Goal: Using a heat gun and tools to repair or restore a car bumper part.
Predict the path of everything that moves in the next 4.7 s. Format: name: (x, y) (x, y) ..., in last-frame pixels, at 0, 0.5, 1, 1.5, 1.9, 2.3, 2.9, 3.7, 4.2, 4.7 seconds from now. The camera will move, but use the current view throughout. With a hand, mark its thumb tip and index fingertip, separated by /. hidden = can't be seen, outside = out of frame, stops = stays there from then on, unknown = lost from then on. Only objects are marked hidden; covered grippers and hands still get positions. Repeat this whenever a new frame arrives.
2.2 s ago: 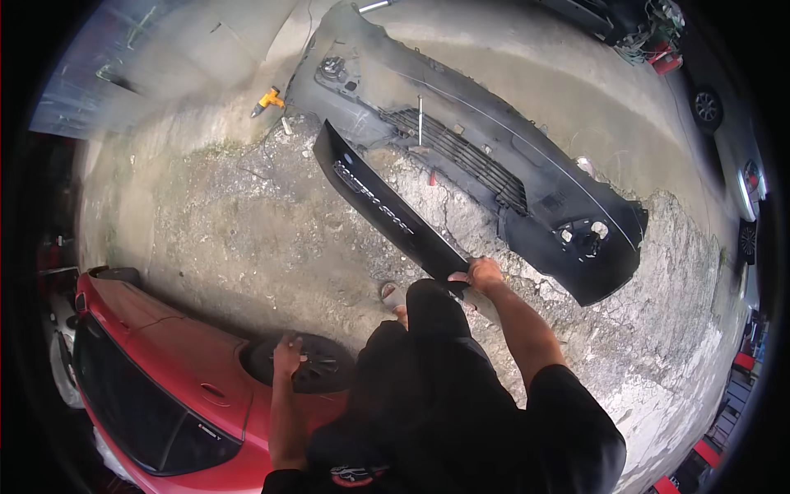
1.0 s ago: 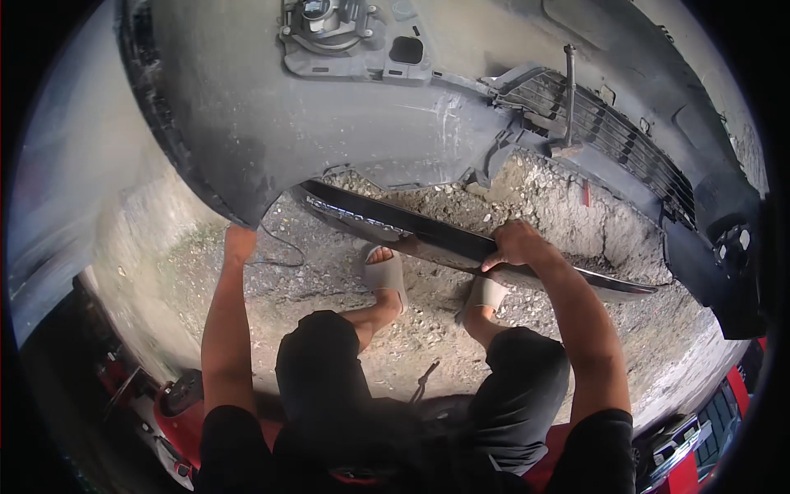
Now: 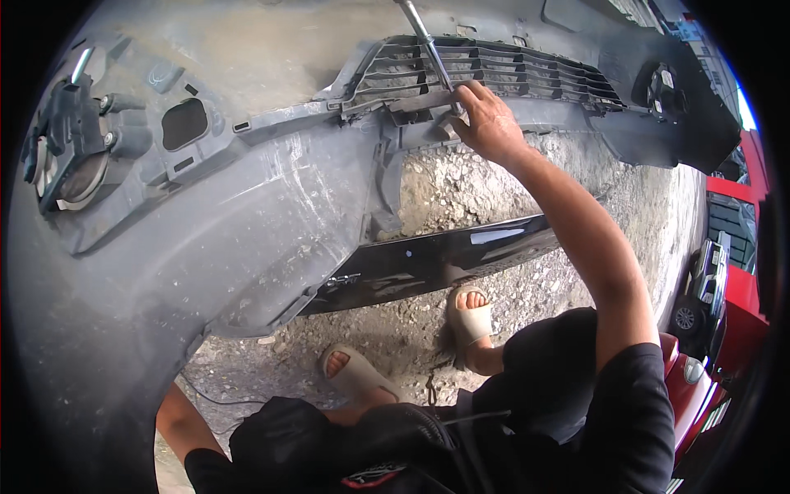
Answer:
yellow heat gun: hidden hidden (142, 441) outside hidden hidden hidden hidden hidden outside
metal-handled hammer: (436, 64) (436, 64) (436, 64) (429, 64) (449, 68) (490, 43) (445, 62) (440, 71) (442, 65) (451, 52)
flat metal block: (420, 104) (435, 96) (457, 48) (462, 60) stops
left hand: (142, 342)/(137, 341) (149, 363)/(144, 361) (146, 426)/(137, 438) (123, 470)/(129, 475) outside outside outside outside outside outside/(157, 492)
right hand: (449, 122)/(454, 96) (446, 106)/(442, 86) (459, 57)/(468, 54) (424, 80)/(433, 62) (437, 64)/(446, 55) (513, 0)/(506, 8) (485, 49)/(477, 51) (461, 55)/(460, 58) (432, 69)/(436, 56) (432, 55)/(426, 43)

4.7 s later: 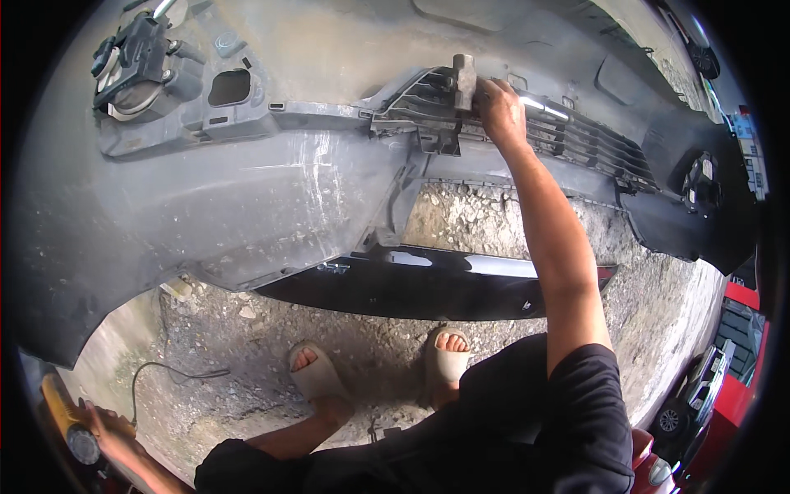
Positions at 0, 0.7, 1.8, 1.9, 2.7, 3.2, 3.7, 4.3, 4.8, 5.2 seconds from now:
yellow heat gun: (65, 416) (139, 388) (317, 404) (319, 404) (308, 380) (307, 373) (290, 372) (299, 374) stops
metal-handled hammer: (496, 94) (502, 95) (517, 76) (516, 71) (510, 90) stops
left hand: (87, 403)/(89, 401) (160, 423)/(147, 417) (276, 432)/(271, 395) (279, 430)/(274, 394) (274, 410)/(264, 378) (266, 394)/(260, 371) (250, 398)/(251, 370) (260, 402)/(253, 372) stops
right hand: (480, 94)/(477, 81) (500, 100)/(507, 85) (517, 80)/(513, 68) (515, 75)/(513, 64) (521, 108)/(531, 85) (461, 221)/(467, 211) (445, 229)/(456, 226) (489, 214)/(498, 212) (480, 218)/(489, 216) (479, 218)/(487, 216)

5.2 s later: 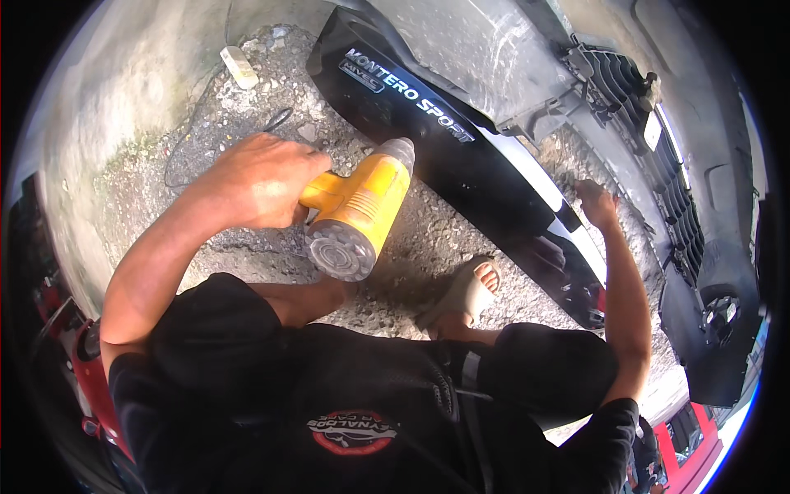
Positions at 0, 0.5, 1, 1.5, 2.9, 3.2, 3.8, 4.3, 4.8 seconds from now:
yellow heat gun: (364, 206) (358, 219) (366, 210) (360, 216) (353, 225) (353, 225) (352, 211) (355, 202) (350, 205)
left hand: (294, 214)/(309, 176) (289, 220)/(308, 183) (293, 216)/(312, 178) (292, 218)/(312, 180) (282, 227)/(301, 192) (282, 224)/(300, 189) (278, 213)/(294, 181) (285, 186)/(300, 163) (266, 199)/(294, 160)
right hand: (576, 183)/(578, 187) (575, 182)/(576, 187) (573, 183)/(576, 185) (573, 181)/(577, 190) (530, 187)/(541, 183) (542, 189)/(558, 169) (418, 257)/(429, 251) (505, 218)/(477, 219) (519, 228)/(492, 219)

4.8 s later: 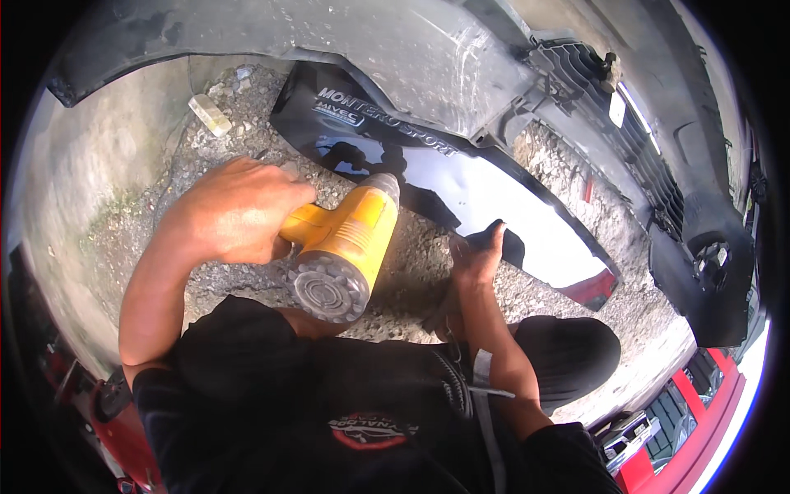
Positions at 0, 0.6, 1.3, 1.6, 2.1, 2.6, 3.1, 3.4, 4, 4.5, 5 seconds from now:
black Montero Sport trim panel: (454, 188) (464, 191) (450, 148) (445, 156) (442, 161) stops
yellow heat gun: (353, 241) (329, 282) (381, 269) (383, 274) (384, 262) (387, 254) stops
left hand: (274, 249)/(293, 207) (243, 305)/(273, 243) (308, 270)/(324, 242) (311, 284)/(333, 241) (321, 265)/(336, 234) (323, 256)/(340, 220) (323, 252)/(346, 212) (326, 253)/(346, 213) (321, 253)/(342, 214) (316, 257)/(337, 217) (317, 257)/(336, 219)
right hand: (505, 224)/(478, 218) (538, 233)/(514, 227) (551, 173)/(541, 171) (546, 169)/(542, 166) (533, 169)/(527, 166) (534, 172)/(529, 167) (533, 171)/(526, 174) stops

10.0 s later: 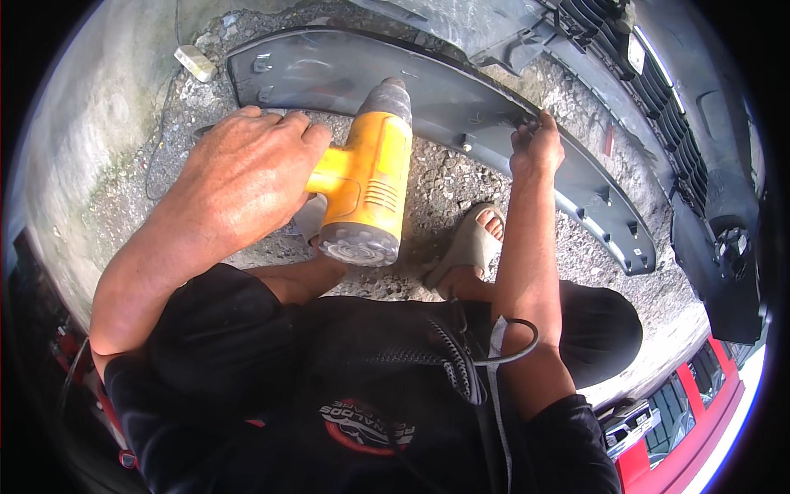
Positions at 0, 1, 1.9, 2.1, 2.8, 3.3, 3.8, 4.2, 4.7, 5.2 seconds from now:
black Montero Sport trim panel: (449, 100) (452, 101) (451, 101) (451, 101) (464, 85) (449, 94) (444, 98) (440, 103) (426, 122) (418, 144)
yellow heat gun: (369, 174) (370, 175) (369, 174) (370, 174) (355, 192) (334, 198) (331, 213) (334, 216) (322, 247) (334, 281)
left hand: (284, 186)/(307, 134) (285, 189)/(309, 131) (287, 190)/(309, 130) (285, 190)/(311, 129) (269, 218)/(302, 141) (252, 229)/(283, 155) (246, 242)/(281, 166) (237, 255)/(272, 171) (243, 296)/(261, 210) (259, 314)/(275, 236)
right hand: (545, 114)/(538, 117) (545, 114)/(538, 117) (544, 114)/(538, 117) (545, 115)/(539, 118) (566, 136)/(557, 144) (555, 129)/(552, 132) (541, 105)/(538, 98) (435, 69)/(448, 52) (396, 70)/(409, 73) (365, 91)/(372, 102)

